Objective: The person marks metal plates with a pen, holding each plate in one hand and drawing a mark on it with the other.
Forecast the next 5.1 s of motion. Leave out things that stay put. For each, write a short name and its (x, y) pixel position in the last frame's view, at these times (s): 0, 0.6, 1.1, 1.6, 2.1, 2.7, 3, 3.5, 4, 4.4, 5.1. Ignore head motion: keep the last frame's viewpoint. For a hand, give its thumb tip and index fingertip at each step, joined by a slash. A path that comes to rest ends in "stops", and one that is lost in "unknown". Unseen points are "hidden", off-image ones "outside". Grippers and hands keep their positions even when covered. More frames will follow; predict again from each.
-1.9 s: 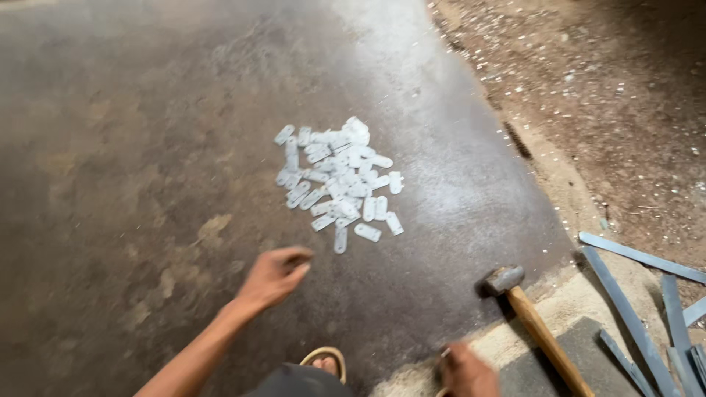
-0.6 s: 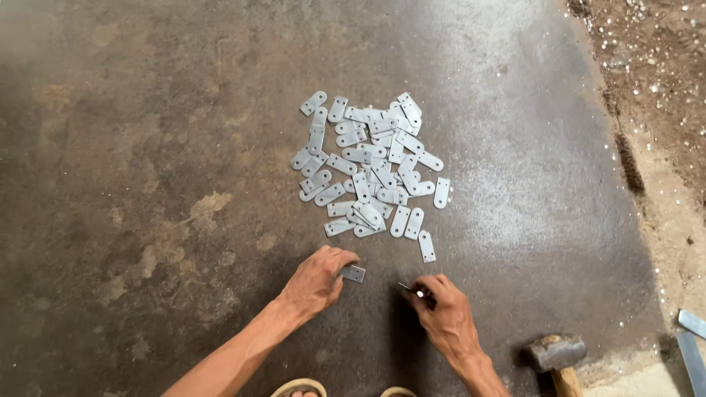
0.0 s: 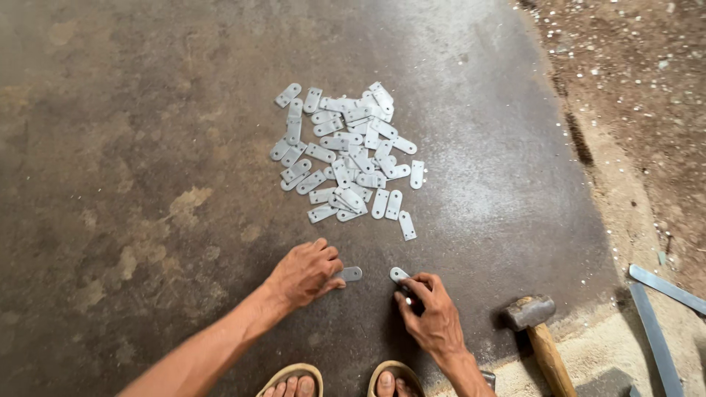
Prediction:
red marker pen: (407, 298) (412, 308) (478, 296) (403, 333) (408, 344) (477, 314) (461, 276) (349, 265) (392, 298) (382, 285) (354, 264)
white pen cap: hidden (392, 316) (354, 308) (383, 326) (393, 340) (488, 292) (473, 270) (359, 279) (400, 319) (390, 299) (361, 275)
small metal plate with holes: (400, 277) (402, 284) (402, 284) (402, 284) (402, 284) (399, 282) (361, 279) (301, 307) (328, 279) (335, 277) (330, 270)
small metal plate with holes: (349, 273) (349, 268) (349, 268) (349, 268) (349, 268) (349, 268) (349, 268) (332, 270) (340, 268) stops
left hand: (339, 288)/(335, 271) (397, 323)/(399, 316) (357, 307)/(360, 306) (385, 332)/(391, 321) (393, 343)/(401, 335) (391, 287)/(405, 267) (354, 291)/(353, 268) (298, 332)/(298, 285) (329, 289)/(324, 265) (339, 299)/(334, 260) (336, 294)/(327, 255)
right hand: (400, 295)/(408, 275) (426, 299)/(399, 303) (481, 295)/(469, 286) (407, 343)/(404, 326) (419, 358)/(412, 340) (478, 314)/(465, 312) (452, 283)/(445, 276) (341, 280)/(341, 259) (381, 304)/(384, 290) (371, 287)/(370, 270) (346, 277)/(346, 254)

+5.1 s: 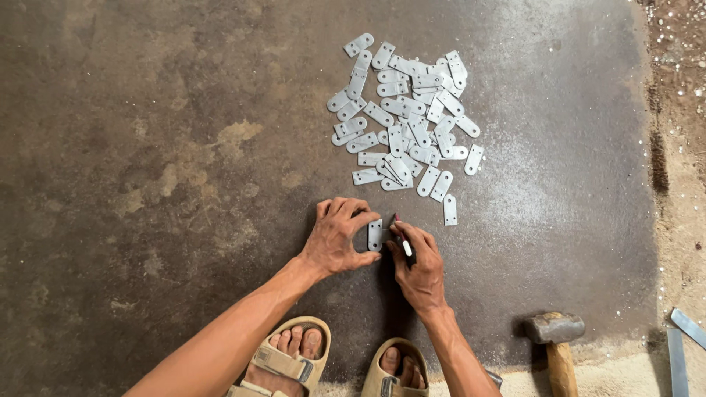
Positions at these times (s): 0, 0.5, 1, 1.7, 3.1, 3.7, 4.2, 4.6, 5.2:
red marker pen: (403, 236) (407, 239) (403, 245) (425, 261) (414, 244) (436, 252) (425, 242) (425, 244) (385, 247)
white pen cap: (407, 248) (412, 252) (416, 253) (427, 274) (411, 255) (452, 260) (440, 249) (438, 251) (388, 251)
small metal plate with holes: (375, 235) (376, 235) (375, 234) (363, 236) (372, 243) (398, 237) (398, 237) (399, 236) (329, 222)
small metal plate with holes: (367, 175) (367, 175) (367, 175) (367, 175) (402, 246) (410, 238) (410, 238) (410, 238) (345, 240)
left hand: (374, 260)/(375, 219) (375, 261)/(376, 223) (375, 258)/(377, 221) (366, 253)/(361, 217) (373, 265)/(372, 224) (398, 261)/(396, 221) (397, 261)/(397, 223) (398, 261)/(398, 224) (339, 240)/(317, 208)
right hand: (391, 246)/(397, 224) (395, 244)/(400, 226) (399, 245)/(400, 235) (415, 260)/(420, 244) (420, 257)/(416, 229) (430, 254)/(431, 245) (420, 243)/(420, 237) (420, 245)/(420, 238) (378, 253)/(378, 246)

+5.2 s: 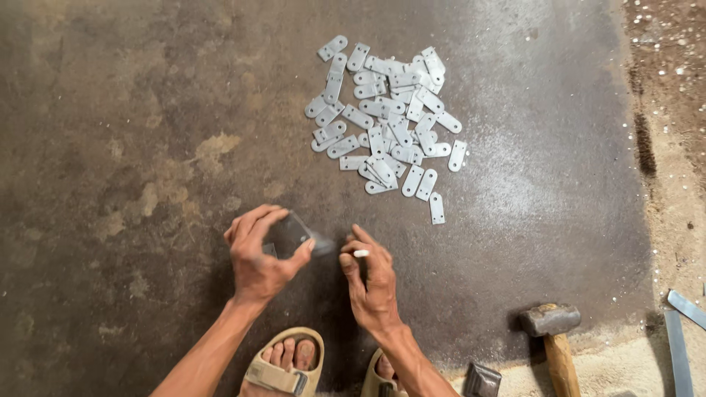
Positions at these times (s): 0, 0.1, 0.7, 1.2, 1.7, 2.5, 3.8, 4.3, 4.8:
red marker pen: (357, 249) (389, 231) (401, 238) (384, 244) (415, 244) (396, 238) (390, 231) (391, 197) (386, 233)
white pen cap: (361, 254) (396, 227) (398, 250) (383, 261) (432, 250) (410, 244) (393, 248) (389, 211) (387, 247)
small metal plate with holes: (298, 229) (309, 246) (322, 243) (339, 249) (368, 236) (368, 236) (305, 250) (347, 245) (346, 252)
small metal plate with holes: (320, 245) (309, 247) (242, 264) stops
small metal plate with holes: (383, 172) (383, 172) (379, 214) (365, 242) (277, 212) stops
small metal plate with holes: hidden hidden (369, 189) (369, 189) (369, 189) (369, 189) (380, 223) (375, 228) (371, 250)
small metal plate with holes: hidden hidden hidden hidden hidden hidden (372, 205) (372, 205) (372, 224)
left hand: (311, 245)/(286, 216) (321, 264)/(303, 230) (327, 261)/(316, 226) (342, 272)/(338, 234) (368, 258)/(367, 220) (370, 259)/(367, 222) (309, 272)/(300, 231) (347, 272)/(344, 233) (345, 273)/(345, 236)
right hand: (351, 257)/(351, 249) (379, 231)/(375, 228) (374, 241)/(392, 224) (388, 256)/(376, 233) (407, 249)/(407, 236) (388, 238)/(389, 232) (389, 232)/(377, 214) (392, 204)/(388, 184) (389, 236)/(380, 221)

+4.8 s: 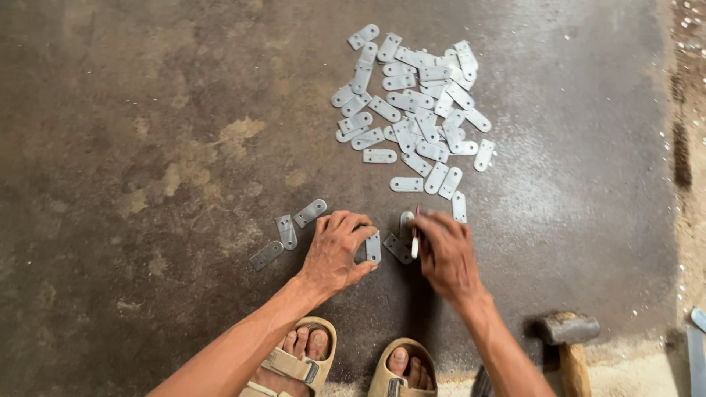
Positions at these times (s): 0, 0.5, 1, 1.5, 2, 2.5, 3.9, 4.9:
red marker pen: (416, 233) (410, 240) (419, 245) (416, 243) (443, 255) (422, 249) (433, 225) (426, 227)
white pen cap: (415, 247) (409, 256) (414, 261) (413, 259) (452, 264) (431, 261) (432, 232) (439, 235)
small metal plate with holes: (373, 247) (380, 243) (398, 239) (396, 236) (396, 237) (396, 236) (353, 221) (388, 214)
small metal plate with holes: (398, 248) (399, 236) (415, 241) (411, 236) (329, 219) stops
small metal plate with holes: (407, 224) (431, 201) (431, 201) (431, 201) (431, 201) (431, 201) (429, 197) (400, 215)
left hand: (369, 268)/(373, 231) (374, 264)/(381, 227) (386, 258)/(404, 221) (384, 255)/(401, 220) (384, 256)/(401, 222) (387, 255)/(403, 223) (352, 240)/(348, 200) (387, 235)/(385, 197)
right hand: (418, 236)/(411, 220) (416, 251)/(409, 227) (423, 261)/(418, 232) (420, 256)/(416, 231) (430, 250)/(434, 236) (414, 247)/(416, 238) (423, 219)/(433, 200) (418, 226)/(420, 216)

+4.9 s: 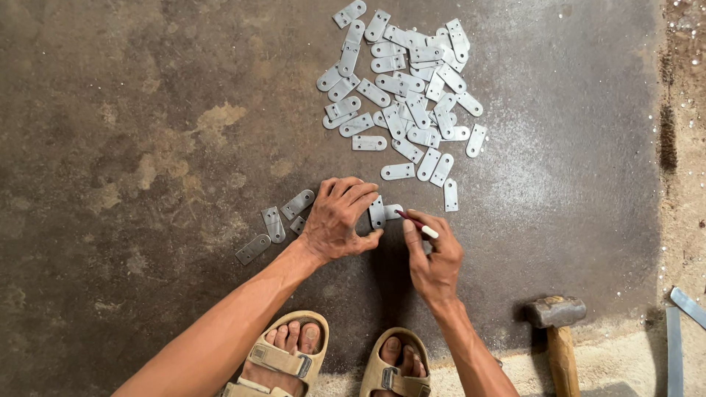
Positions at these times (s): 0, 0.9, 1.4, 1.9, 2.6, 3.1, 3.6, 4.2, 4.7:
red marker pen: (417, 224) (411, 234) (417, 183) (389, 179) (394, 222) (409, 216) (439, 222) (413, 218) (429, 220)
white pen cap: (430, 232) (425, 238) (418, 172) (384, 187) (390, 239) (403, 229) (454, 226) (426, 226) (439, 215)
small metal plate with holes: (377, 212) (375, 212) (330, 193) (340, 191) (348, 198) (383, 213) (384, 214) (385, 211) (367, 202)
small metal plate with holes: (397, 171) (397, 171) (397, 176) (383, 173) (381, 217) (396, 216) (307, 290) stops
left hand: (377, 233)/(373, 194) (374, 234)/(373, 197) (331, 212)/(317, 176) (341, 209)/(333, 173) (345, 216)/(349, 179) (379, 236)/(383, 196) (382, 237)/(386, 197) (382, 235)/(386, 196) (370, 223)/(363, 185)
right hand: (408, 224)/(410, 213) (403, 235)/(403, 227) (398, 184)/(402, 178) (380, 179)/(392, 164) (391, 229)/(382, 210) (407, 228)/(403, 202) (430, 223)/(428, 213) (403, 216)/(403, 208) (412, 223)/(414, 221)

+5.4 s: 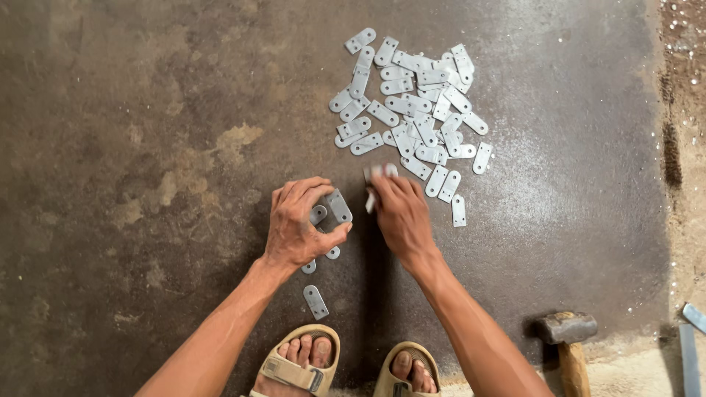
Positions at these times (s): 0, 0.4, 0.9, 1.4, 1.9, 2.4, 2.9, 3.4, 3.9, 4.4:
red marker pen: (372, 194) (393, 216) (428, 214) (410, 213) (406, 210) (404, 210) (409, 224) (368, 209) (400, 198) (380, 229)
white pen cap: (370, 204) (387, 229) (439, 216) (424, 218) (418, 215) (416, 216) (420, 228) (366, 200) (393, 186) (383, 245)
small metal plate with holes: (340, 206) (367, 219) (375, 209) (377, 206) (378, 207) (378, 205) (379, 206) (316, 185) (324, 193) (329, 195)
small metal plate with holes: (381, 172) (381, 214) (389, 205) stops
small metal plate with holes: (416, 168) (416, 168) (416, 168) (416, 168) (416, 168) (416, 168) (416, 168) (416, 168) (416, 168) (373, 229)
left hand: (344, 229)/(331, 191) (367, 240)/(362, 203) (374, 230)/(372, 191) (376, 228)/(377, 190) (375, 229)/(377, 191) (377, 228)/(378, 192) (379, 229)/(379, 193) (323, 205)/(307, 172) (329, 212)/(315, 177) (335, 216)/(322, 181)
right hand: (376, 194)/(375, 175) (397, 225)/(390, 205) (416, 215)/(415, 201) (403, 212)/(403, 204) (399, 210)/(397, 203) (397, 209)/(396, 202) (405, 222)/(403, 217) (358, 218)/(364, 217) (389, 206)/(393, 209) (385, 237)/(371, 216)

